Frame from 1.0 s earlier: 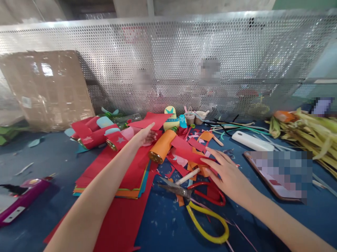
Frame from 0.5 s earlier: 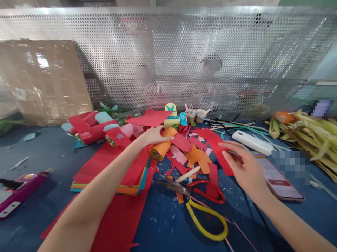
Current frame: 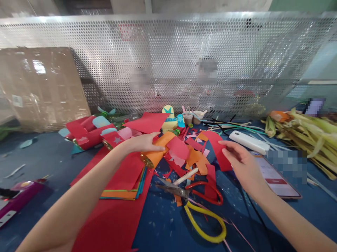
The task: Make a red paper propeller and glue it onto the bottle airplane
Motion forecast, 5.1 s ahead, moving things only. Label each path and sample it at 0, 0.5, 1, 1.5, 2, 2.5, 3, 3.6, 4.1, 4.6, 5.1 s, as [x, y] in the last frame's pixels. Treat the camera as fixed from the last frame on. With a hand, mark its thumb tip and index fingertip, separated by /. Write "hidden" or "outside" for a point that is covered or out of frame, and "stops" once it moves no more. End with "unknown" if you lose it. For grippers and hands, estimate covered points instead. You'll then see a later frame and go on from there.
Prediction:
red paper strip: [218, 148] [237, 124] [209, 136] [194, 133] [187, 137] [186, 143] [186, 141] [184, 143] [186, 143] [183, 141] [183, 148]
orange paper-wrapped bottle airplane: [160, 149] [180, 150] [184, 153] [164, 165] stops
left hand: [165, 149]/[161, 135] [175, 157]/[176, 136] [179, 167]/[175, 142] [163, 142]/[164, 128] [173, 135]/[183, 131] [171, 134]/[184, 131] [182, 144]/[183, 134] [177, 139]/[180, 135] [176, 135]/[176, 133] stops
right hand: [223, 149]/[218, 144] [243, 121]/[238, 113] [205, 122]/[198, 121] [193, 131]/[187, 128] [191, 135]/[187, 131] [189, 142]/[189, 138] [189, 143]/[187, 142] [187, 139]/[184, 131] [192, 132]/[189, 131] [191, 134]/[185, 131] [190, 135]/[188, 132]

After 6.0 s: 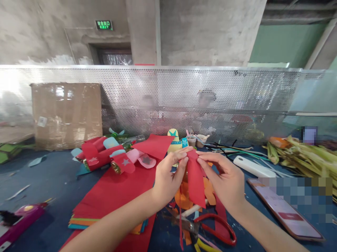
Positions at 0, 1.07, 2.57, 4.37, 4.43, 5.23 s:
red paper strip: [195, 174] [196, 174] [197, 171] [223, 147] [219, 151] [230, 187]
orange paper-wrapped bottle airplane: [183, 190] [183, 190] [183, 190] [171, 148] [170, 148] [169, 159]
left hand: [184, 160]/[189, 158] [186, 157]/[188, 154] [183, 157]/[188, 151] [186, 160]/[183, 140] [187, 164]/[185, 145] unknown
right hand: [201, 160]/[199, 161] [202, 157]/[200, 156] [203, 159]/[193, 149] [222, 148]/[222, 148] [219, 150]/[220, 151] [228, 181]/[228, 181]

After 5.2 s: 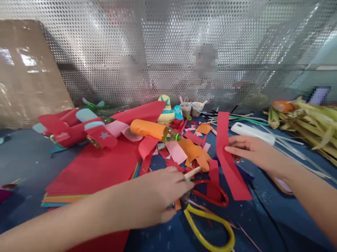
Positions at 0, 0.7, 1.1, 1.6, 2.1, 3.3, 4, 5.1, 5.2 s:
red paper strip: [225, 155] [236, 141] [253, 125] [205, 196] [211, 211] [215, 222] stops
scissors with red and yellow handles: [194, 204] [198, 195] [205, 132] [205, 134] stops
cream marker pen: [192, 173] [192, 173] [192, 173] [192, 173] [192, 173] [204, 189] [216, 197] [235, 200] [234, 201]
right hand: [223, 148]/[222, 149] [242, 135]/[240, 136] [259, 125]/[251, 125] [210, 185]/[214, 177] [209, 176]/[207, 181] [210, 180]/[218, 183] [203, 196]/[212, 199] [220, 197]/[229, 203] [219, 197]/[229, 203]

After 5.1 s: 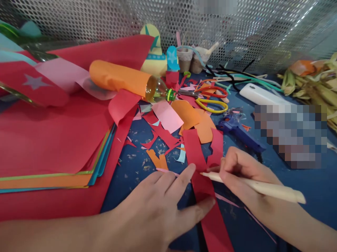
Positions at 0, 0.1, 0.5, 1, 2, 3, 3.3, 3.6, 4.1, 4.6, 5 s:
cream marker pen: [254, 187] [253, 188] [252, 188] [246, 191] [263, 195] [251, 186] [255, 176] [257, 177] [243, 180] [241, 180] [240, 177]
left hand: outside/[213, 202] outside/[212, 202] outside/[212, 201] [200, 251]/[212, 199] [194, 240]/[212, 200] [202, 251]/[212, 200] [201, 251]/[215, 200] outside/[217, 206] outside/[212, 205] outside/[213, 204] outside/[213, 206]
right hand: [219, 173]/[232, 180] [218, 173]/[231, 181] [219, 172]/[230, 183] [213, 177]/[224, 186] [226, 182]/[239, 193] [216, 173]/[227, 182] [226, 160]/[229, 169] [221, 163]/[235, 173] [214, 170]/[230, 179] [212, 170]/[229, 178] [211, 169]/[224, 176]

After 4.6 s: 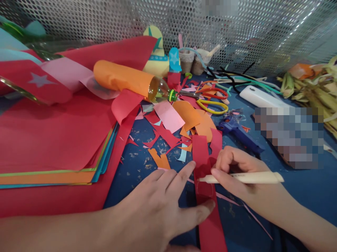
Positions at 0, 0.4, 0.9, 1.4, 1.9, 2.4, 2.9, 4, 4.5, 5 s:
cream marker pen: [241, 178] [240, 176] [236, 170] [251, 173] [240, 171] [235, 170] [237, 172] [248, 172] [260, 178] [255, 175]
right hand: [213, 169]/[229, 177] [211, 168]/[224, 175] [207, 161]/[216, 167] [221, 157]/[224, 161] [214, 160]/[224, 166] [210, 159]/[221, 167] [215, 157]/[226, 167] [221, 157]/[233, 167] [229, 162]/[243, 172] [225, 160]/[235, 170]

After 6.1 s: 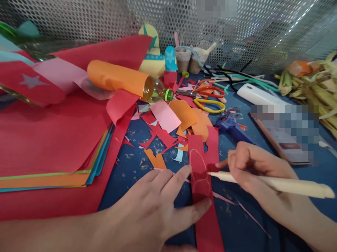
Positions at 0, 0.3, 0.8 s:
red paper strip: [202, 190] [208, 188] [207, 187]
cream marker pen: [270, 183] [281, 179] [255, 185]
left hand: [199, 251]/[208, 199] [193, 232]/[207, 180] outside/[208, 213]
right hand: [230, 167]/[245, 177] [238, 158]/[254, 168] [221, 171]/[242, 185]

